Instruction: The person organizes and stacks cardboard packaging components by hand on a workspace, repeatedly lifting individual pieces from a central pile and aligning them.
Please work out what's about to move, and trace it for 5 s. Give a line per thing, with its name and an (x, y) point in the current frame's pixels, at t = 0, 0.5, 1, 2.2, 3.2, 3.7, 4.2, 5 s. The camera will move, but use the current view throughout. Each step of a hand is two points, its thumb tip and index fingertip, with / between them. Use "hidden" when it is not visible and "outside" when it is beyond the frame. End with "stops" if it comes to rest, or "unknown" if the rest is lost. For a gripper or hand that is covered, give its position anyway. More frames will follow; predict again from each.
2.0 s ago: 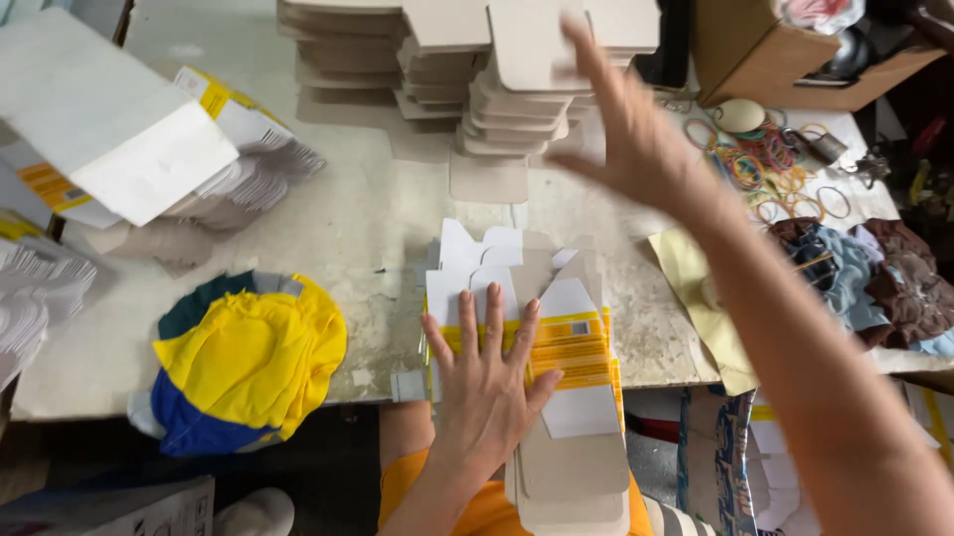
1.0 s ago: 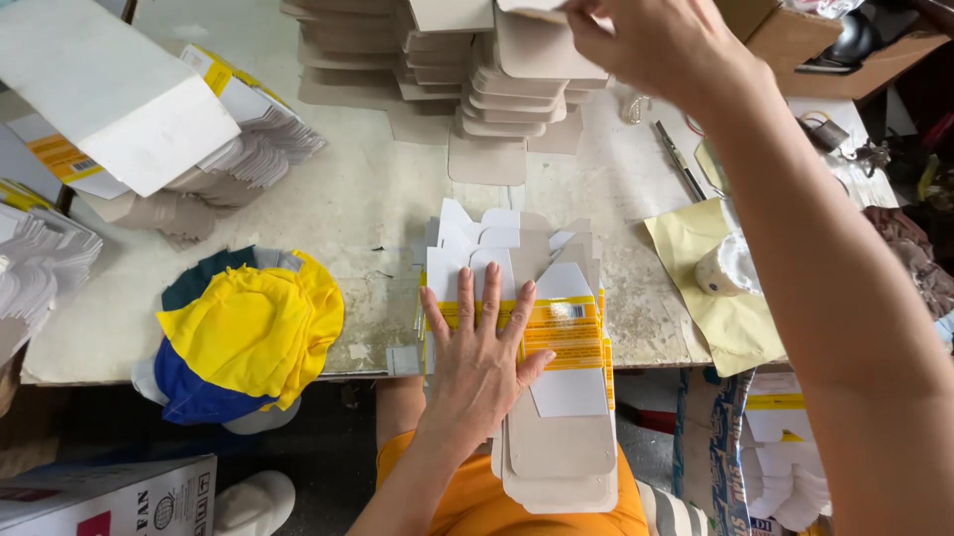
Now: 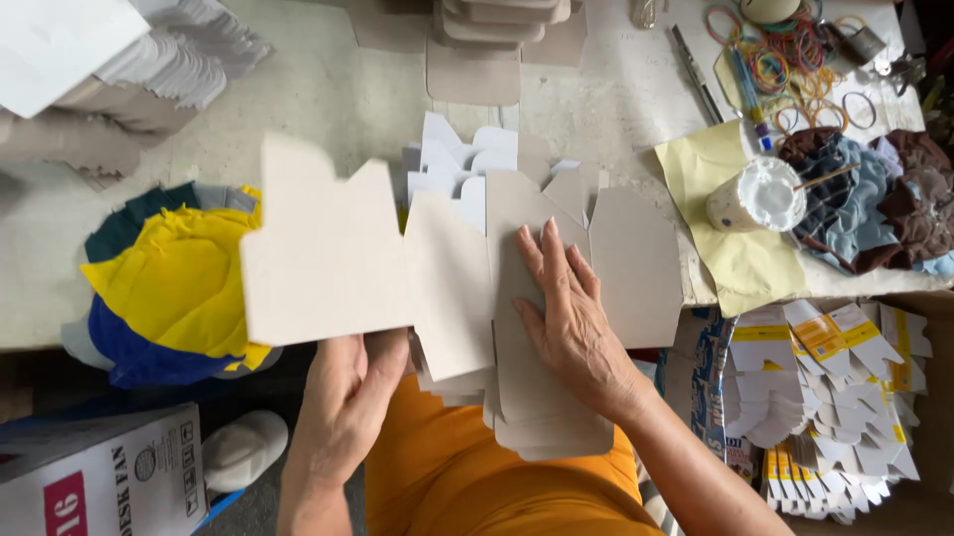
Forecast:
white and yellow carton blank: (492, 275) (531, 280) (527, 277) (517, 275) (504, 275) (509, 285) (509, 285) hidden
white and yellow carton blank: hidden hidden hidden hidden hidden outside (501, 33) (474, 287)
left hand: (400, 342)/(394, 285) (487, 314)/(475, 249) (491, 313)/(476, 249) (490, 308)/(472, 256) (489, 316)/(511, 268) (488, 326)/(512, 278) (488, 325)/(512, 279) (477, 334)/(473, 312)
right hand: (519, 301)/(552, 222) (557, 263)/(552, 220) (567, 305)/(530, 274) (575, 293)/(653, 168) (555, 156)/(566, 43) outside unknown

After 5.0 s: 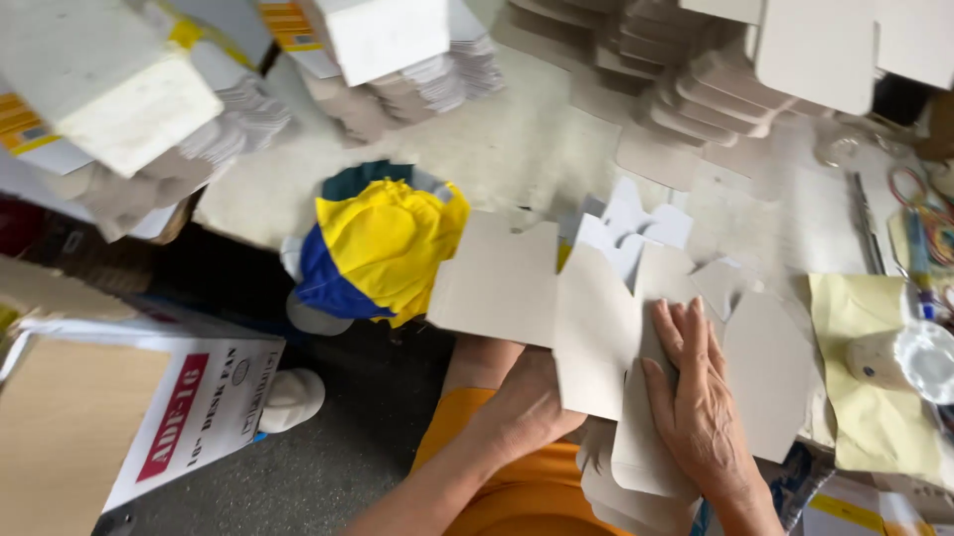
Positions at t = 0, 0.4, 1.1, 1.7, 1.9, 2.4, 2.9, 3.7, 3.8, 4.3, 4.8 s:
white and yellow carton blank: (626, 342) (651, 354) (666, 376) (678, 369) (670, 364) (664, 363) (666, 366) (668, 369) (668, 363) (659, 352) (661, 349)
left hand: (588, 386)/(591, 365) (575, 345)/(578, 259) (610, 395)/(629, 338) (627, 389)/(632, 326) (627, 389)/(630, 326) (627, 391)/(630, 327) (626, 395)/(631, 329) (626, 393)/(628, 332) (627, 386)/(629, 325) (628, 388)/(632, 321) (618, 381)/(644, 319)
right hand: (650, 362)/(695, 298) (648, 367)/(726, 298) (953, 450)/(932, 392) (715, 373)/(711, 344) (697, 362)/(685, 335) (699, 383)/(678, 350) (691, 426)/(670, 386) (820, 445)/(867, 399) (848, 450)/(950, 397) (677, 370)/(735, 312) (677, 365)/(720, 318)

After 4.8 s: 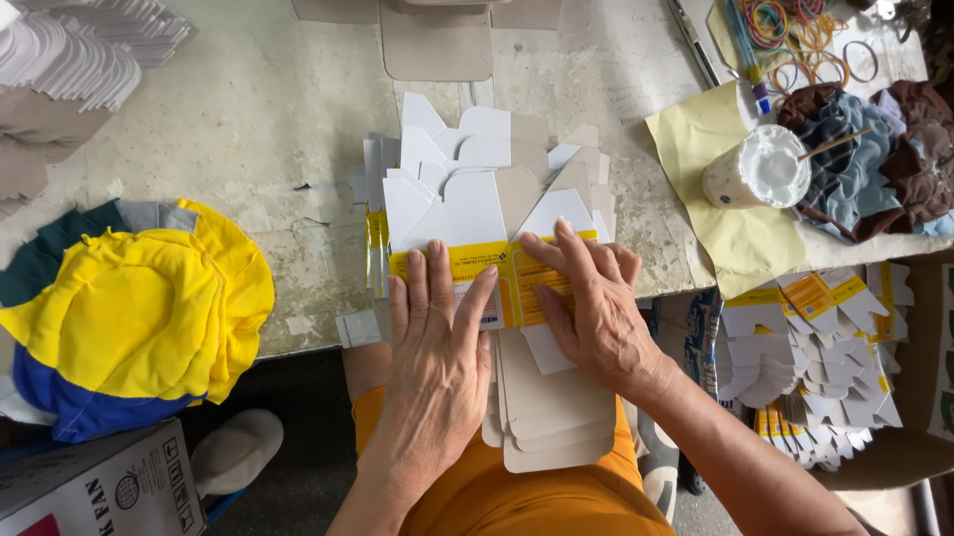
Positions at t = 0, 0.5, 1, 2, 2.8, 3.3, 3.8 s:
white and yellow carton blank: (514, 286) (514, 280) (515, 285) (505, 290) (504, 292) (505, 308) (505, 308)
left hand: (487, 336)/(479, 264) (480, 338)/(499, 265) (497, 335)/(482, 263) (507, 344)/(514, 289) (497, 343)/(513, 287) stops
right hand: (545, 288)/(559, 229) (544, 286)/(548, 234) (547, 291)/(559, 232) (541, 81)/outside (571, 394)/(550, 296) outside outside

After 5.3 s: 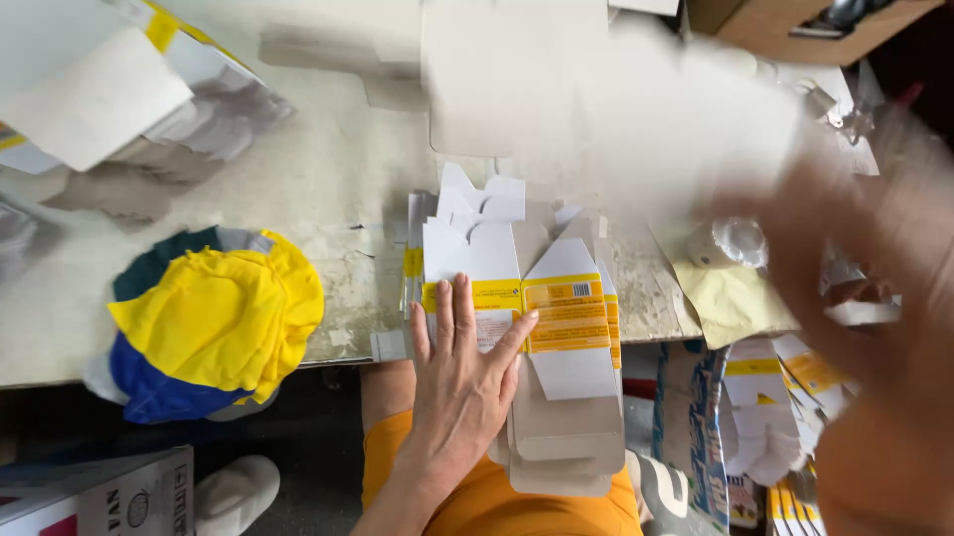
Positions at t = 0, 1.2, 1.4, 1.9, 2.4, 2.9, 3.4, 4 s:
white and yellow carton blank: hidden (548, 304) (547, 302) (547, 305) (556, 326) (554, 314) stops
left hand: (515, 354)/(529, 306) (502, 336)/(491, 274) (509, 343)/(496, 281) (508, 342)/(496, 282) (517, 363)/(508, 300) (524, 353)/(504, 295) stops

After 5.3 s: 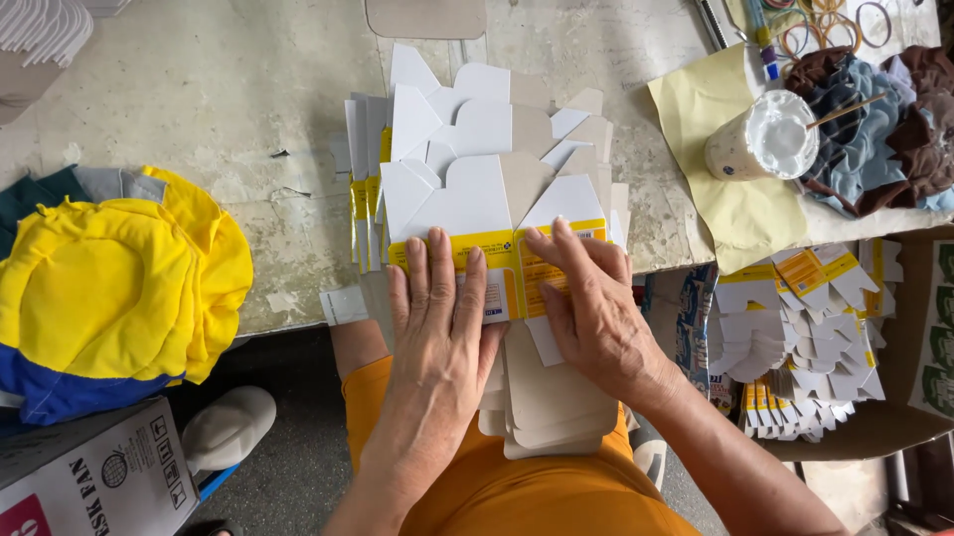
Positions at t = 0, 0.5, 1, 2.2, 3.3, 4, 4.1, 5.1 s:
white and yellow carton blank: (517, 275) (518, 294) (511, 298) hidden hidden hidden hidden hidden
white and yellow carton blank: hidden outside outside (537, 311) (526, 283) (526, 289) (527, 289) (513, 285)
left hand: (503, 332)/(473, 254) (496, 348)/(522, 293) (492, 349)/(518, 296) (448, 336)/(418, 265) (493, 331)/(462, 257) (492, 329)/(464, 257) (491, 328)/(463, 257) (499, 335)/(459, 258)
right hand: (547, 288)/(558, 223) outside outside (537, 322)/(583, 228) (559, 280)/(524, 249) (574, 338)/(529, 308) (585, 355)/(540, 327) (536, 294)/(551, 221)

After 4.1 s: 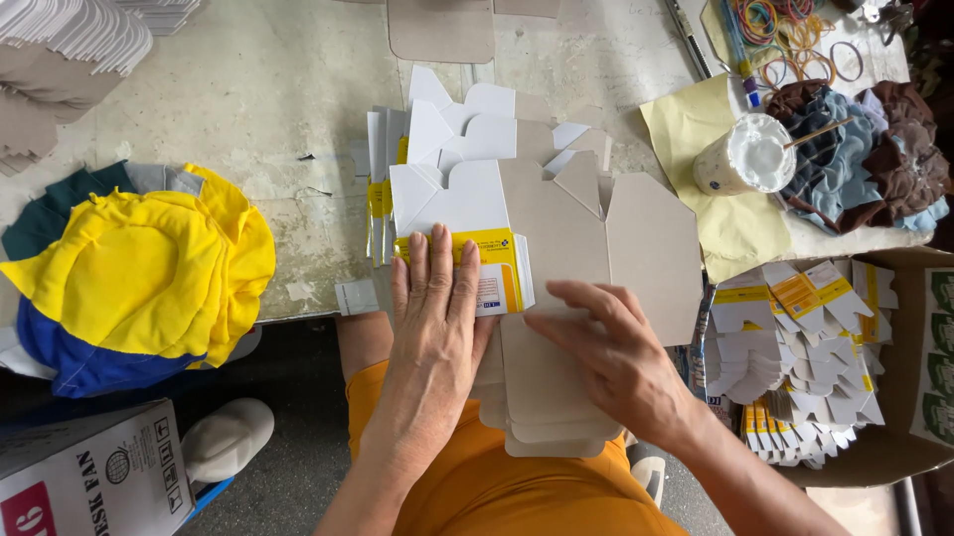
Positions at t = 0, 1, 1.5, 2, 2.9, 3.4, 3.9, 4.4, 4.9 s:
white and yellow carton blank: hidden hidden hidden hidden outside (508, 8) (502, 148) (497, 277) (501, 264)
left hand: (492, 316)/(465, 245) (500, 321)/(462, 245) (482, 315)/(463, 247) (474, 316)/(465, 249) (466, 319)/(513, 277) (461, 314)/(514, 272) (454, 317)/(510, 273) (444, 348)/(448, 340) (415, 329)/(376, 253)
right hand: (582, 339)/(538, 309) (535, 282)/(548, 207) (561, 281)/(574, 221) (560, 279)/(563, 218) outside unknown

